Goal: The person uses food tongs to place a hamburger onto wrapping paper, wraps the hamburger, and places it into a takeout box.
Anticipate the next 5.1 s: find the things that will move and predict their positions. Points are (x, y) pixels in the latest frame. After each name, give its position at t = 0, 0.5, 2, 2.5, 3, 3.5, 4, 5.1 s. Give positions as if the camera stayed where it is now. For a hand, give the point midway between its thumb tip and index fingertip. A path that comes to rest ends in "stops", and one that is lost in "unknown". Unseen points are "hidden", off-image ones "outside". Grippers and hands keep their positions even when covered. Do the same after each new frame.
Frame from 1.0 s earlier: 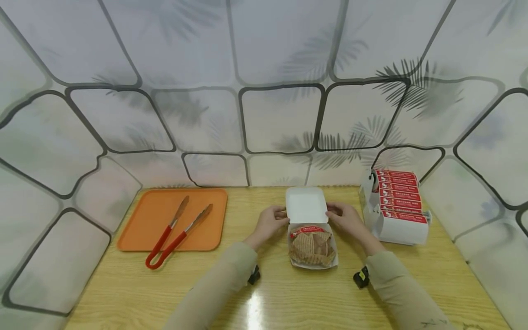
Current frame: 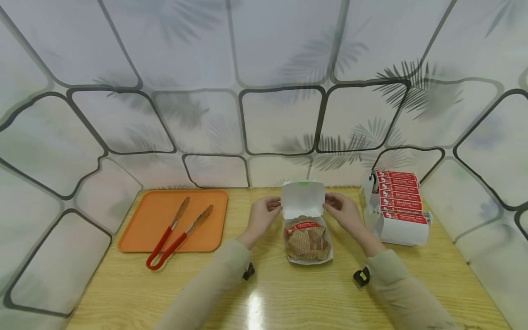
white and green takeout burger box: (306, 225) (308, 230) (310, 247) (312, 248) (312, 246) (312, 246) (312, 246) (307, 245)
left hand: (282, 203) (284, 211) (291, 253) (304, 255) (302, 251) (302, 252) (303, 253) (296, 245)
right hand: (322, 200) (325, 208) (330, 248) (328, 250) (325, 253) (325, 256) (319, 256) (321, 249)

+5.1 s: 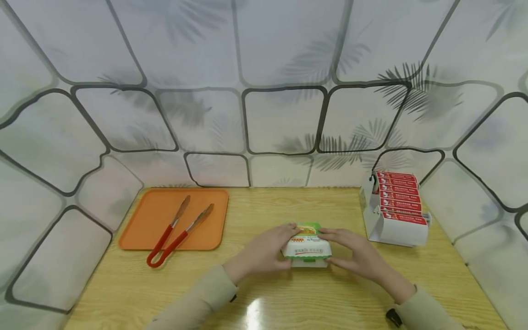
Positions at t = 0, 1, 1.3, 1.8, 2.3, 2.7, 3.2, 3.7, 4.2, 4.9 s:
white and green takeout burger box: (307, 245) (300, 238) (300, 236) (299, 236) (298, 235) (298, 235) (299, 235) (299, 235) (300, 239) (298, 234)
left hand: (296, 244) (293, 233) (295, 232) (295, 231) (293, 229) (294, 229) (294, 230) (294, 230) (293, 233) (290, 239)
right hand: (321, 248) (314, 231) (312, 227) (299, 230) (299, 227) (299, 227) (299, 224) (306, 221) (310, 230) (310, 243)

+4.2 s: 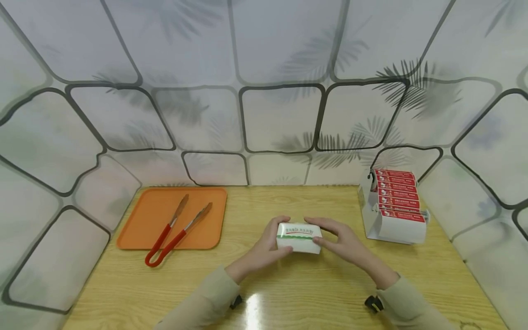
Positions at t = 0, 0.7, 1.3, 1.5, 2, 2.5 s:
white and green takeout burger box: (299, 237) (296, 233) (294, 229) stops
left hand: (291, 232) (288, 237) stops
right hand: (308, 229) (308, 241) stops

